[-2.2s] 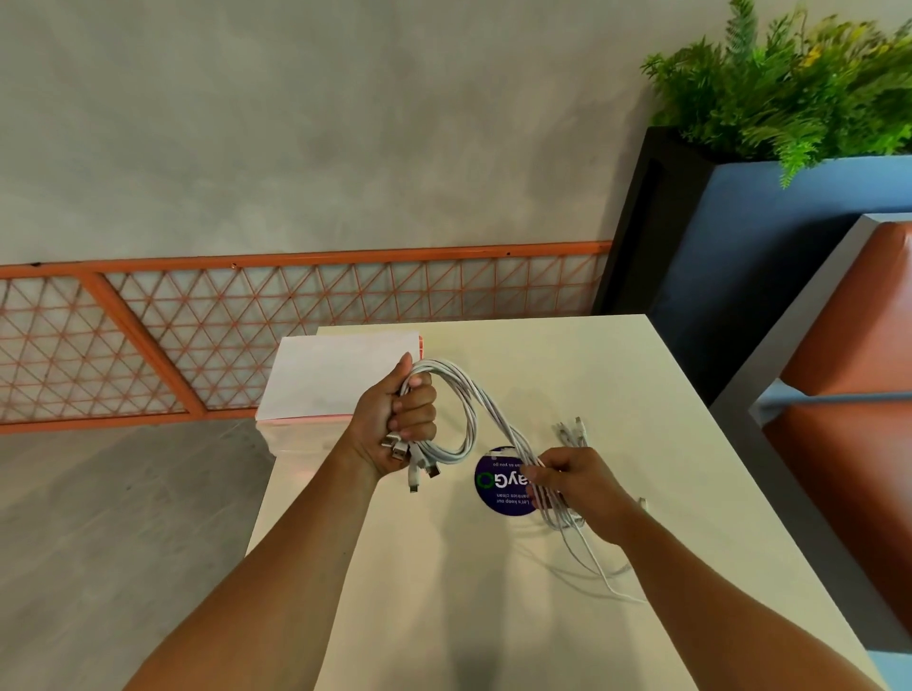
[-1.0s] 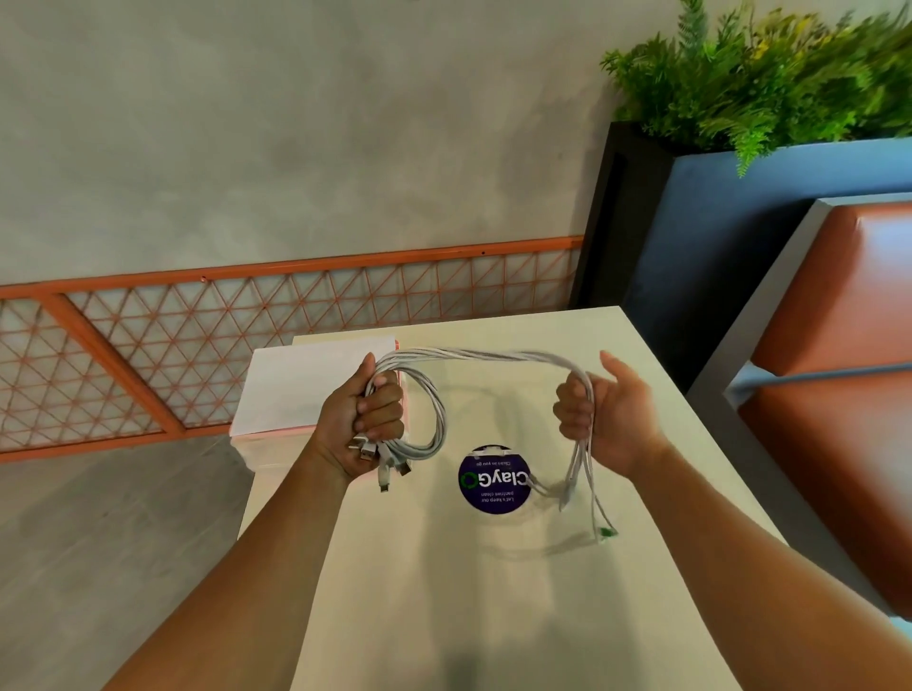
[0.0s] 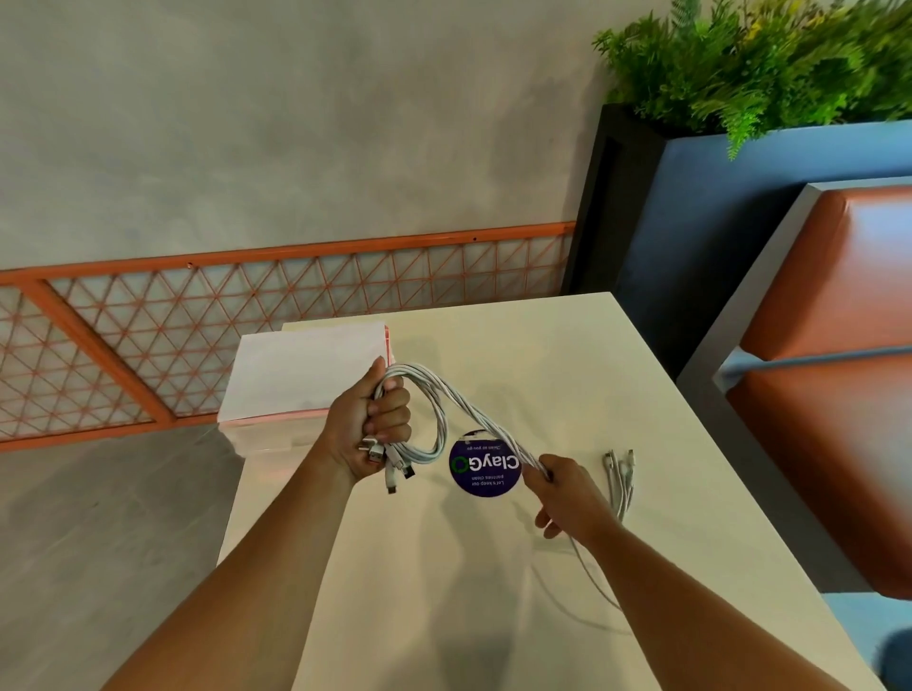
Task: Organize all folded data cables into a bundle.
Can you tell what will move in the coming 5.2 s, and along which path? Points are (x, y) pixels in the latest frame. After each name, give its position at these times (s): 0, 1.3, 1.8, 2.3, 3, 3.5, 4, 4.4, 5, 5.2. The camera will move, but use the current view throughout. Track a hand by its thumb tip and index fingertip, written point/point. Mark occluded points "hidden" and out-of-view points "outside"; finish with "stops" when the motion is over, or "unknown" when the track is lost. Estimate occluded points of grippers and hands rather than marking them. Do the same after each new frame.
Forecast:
bundle of white data cables: (453, 396) (451, 336) (447, 360) (447, 389) (453, 338) (445, 320) (449, 358) (454, 354) stops
left hand: (386, 362)/(392, 389) (360, 349)/(367, 374) (360, 340)/(370, 362) (363, 338)/(372, 361) (352, 338)/(362, 361) (355, 342)/(364, 364) (360, 352)/(371, 375) (369, 357)/(378, 380) (372, 362)/(381, 387) (380, 372)/(389, 396)
right hand: (524, 469)/(535, 493) (570, 376)/(555, 385) (542, 441)/(525, 431) (536, 481)/(542, 495) (591, 401)/(583, 413) (556, 373)/(544, 373) (564, 473)/(540, 454) (552, 447)/(537, 437) (559, 428)/(540, 423) (553, 406)/(536, 398)

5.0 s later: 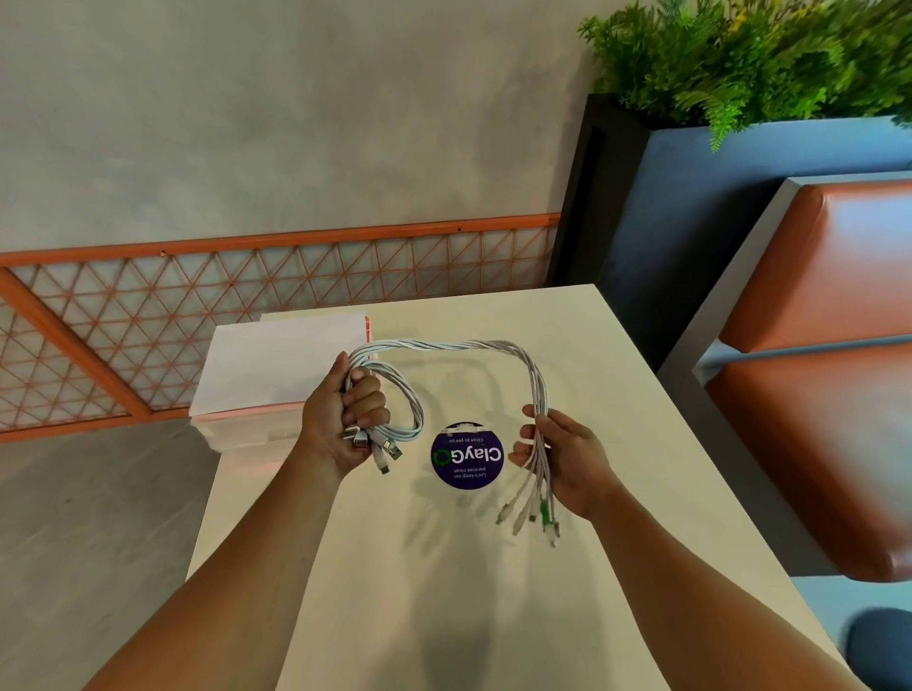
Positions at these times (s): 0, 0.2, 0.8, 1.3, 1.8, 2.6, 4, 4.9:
bundle of white data cables: (435, 346) (438, 341) (437, 359) (443, 369) (443, 397) (493, 409) (490, 405) (503, 425)
left hand: (351, 354)/(359, 379) (358, 363)/(367, 388) (363, 369)/(370, 393) (376, 371)/(383, 396) (392, 376)/(398, 403) (453, 390)/(456, 434) (459, 369)/(456, 415) (509, 403)/(505, 380)
right hand: (540, 420)/(521, 415) (534, 397)/(518, 390) (532, 422)/(515, 408) (530, 415)/(521, 398) (542, 439)/(520, 426) (514, 402)/(513, 406) (479, 431)/(480, 434) (483, 461)/(477, 476)

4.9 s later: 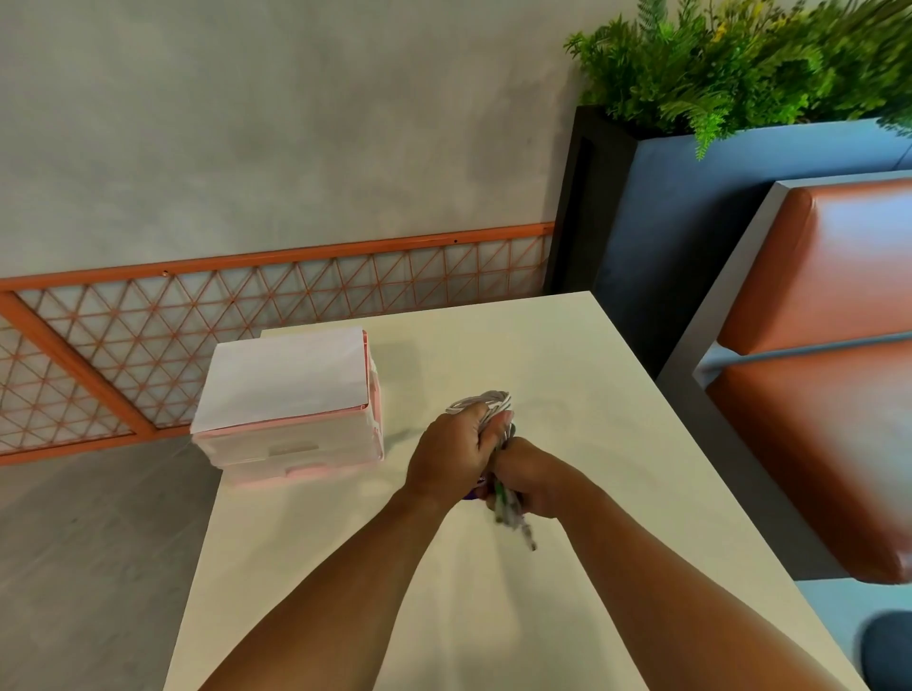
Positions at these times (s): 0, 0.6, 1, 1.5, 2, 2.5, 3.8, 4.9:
bundle of white data cables: (499, 435) (476, 421) (477, 422) (499, 425) (470, 416) (435, 388) (478, 389) (488, 359)
left hand: (504, 412)/(500, 389) (421, 362)/(429, 402) (429, 343)/(434, 380) (471, 343)/(475, 389) (424, 341)/(426, 385) (359, 314)/(373, 353) (391, 340)/(407, 375) (427, 349)/(442, 379)
right hand: (481, 471)/(475, 486) (514, 466)/(529, 500) (509, 531)/(516, 554) (485, 414)/(474, 454) (475, 416)/(493, 454) (515, 489)/(535, 518) (491, 396)/(515, 424) (482, 363)/(488, 379)

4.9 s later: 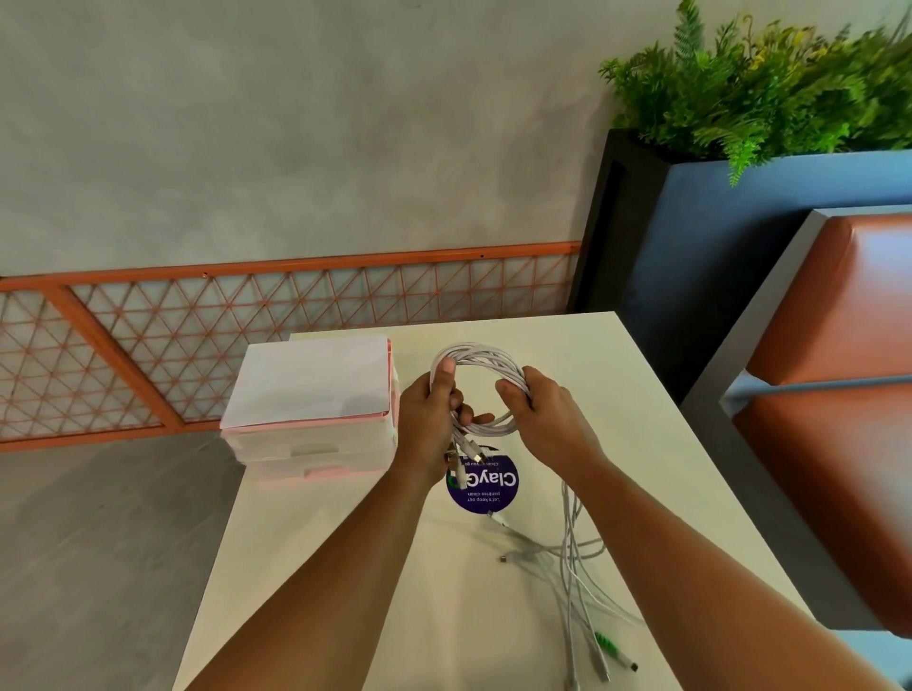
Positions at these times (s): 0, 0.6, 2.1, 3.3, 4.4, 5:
bundle of white data cables: (509, 375) (526, 367) (520, 379) (507, 390) (501, 397) (505, 390)
left hand: (449, 361)/(463, 391) (468, 375)/(469, 408) (452, 410)/(468, 409) (479, 401)/(475, 411) (456, 399)/(458, 394) (466, 402)/(460, 398)
right hand: (503, 378)/(508, 395) (518, 365)/(525, 381) (520, 383)/(530, 398) (501, 399)/(503, 425) (489, 411)/(487, 426) (499, 403)/(501, 415)

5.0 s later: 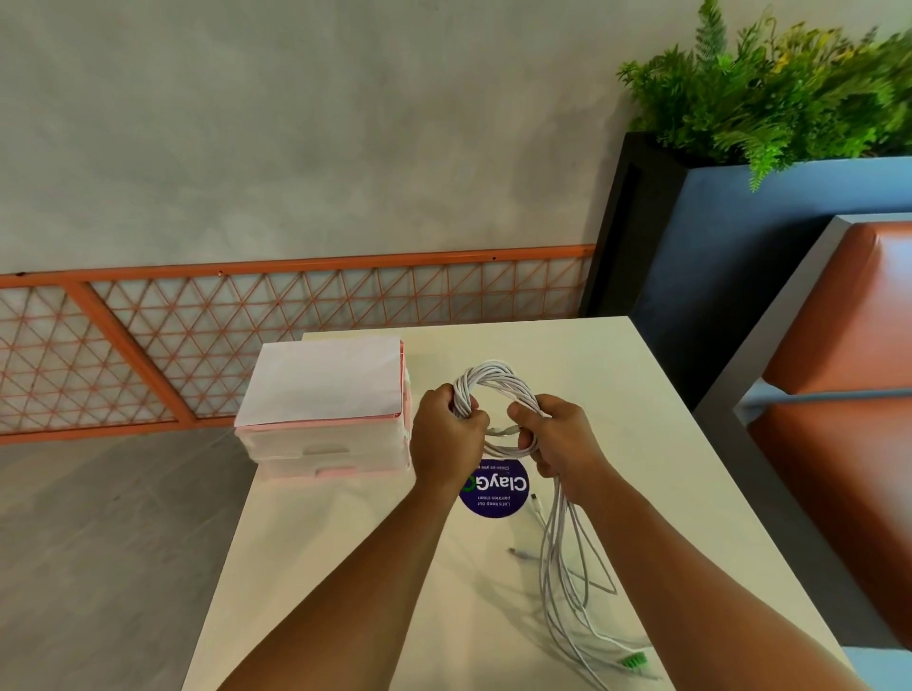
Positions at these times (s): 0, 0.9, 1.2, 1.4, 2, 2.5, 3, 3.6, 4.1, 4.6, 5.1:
bundle of white data cables: (519, 395) (532, 377) (527, 378) (513, 394) (468, 356) (456, 363) (471, 409) (518, 414) (471, 390) (453, 365) (454, 378)
left hand: (479, 406)/(473, 402) (503, 391)/(498, 416) (493, 406)/(494, 429) (469, 386)/(465, 404) (400, 335)/(408, 362) (389, 351)/(403, 377) (416, 369)/(416, 401) (460, 346)/(463, 386) (397, 350)/(408, 382) (369, 320)/(382, 351) (379, 317)/(394, 352)
right hand: (513, 408)/(514, 420) (525, 381)/(527, 406) (520, 384)/(520, 401) (522, 417)/(502, 407) (534, 428)/(555, 458) (539, 409)/(555, 427) (538, 494)/(529, 505) (522, 563)/(518, 589) (537, 464)/(548, 496) (557, 434)/(548, 450) (560, 534)/(582, 546)

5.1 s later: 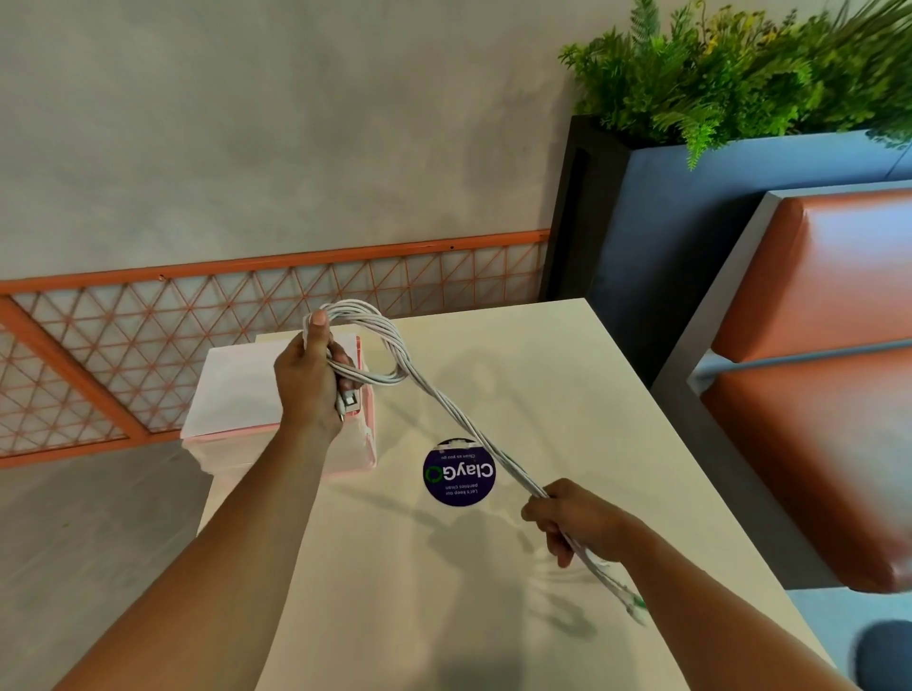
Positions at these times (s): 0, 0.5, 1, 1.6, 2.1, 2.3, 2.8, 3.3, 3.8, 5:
bundle of white data cables: (409, 370) (393, 364) (385, 369) (437, 381) (491, 372) (502, 377) (511, 390) (507, 403) (517, 408) (510, 411)
left hand: (325, 313)/(343, 347) (293, 310)/(313, 342) (269, 319)/(293, 350) (344, 375)/(368, 395) (444, 380)/(452, 375) (454, 386)/(463, 381) (472, 415)/(475, 402) (486, 431)/(478, 402) (469, 439)/(480, 437) (460, 440)/(467, 439)
right hand: (525, 516)/(546, 525) (523, 484)/(563, 511) (567, 481)/(581, 489) (607, 406)/(596, 429) (538, 404)/(531, 404) (524, 410)/(516, 412) (521, 399)/(513, 394) (503, 412)/(491, 406) (512, 421)/(497, 416) (513, 428)/(489, 436)

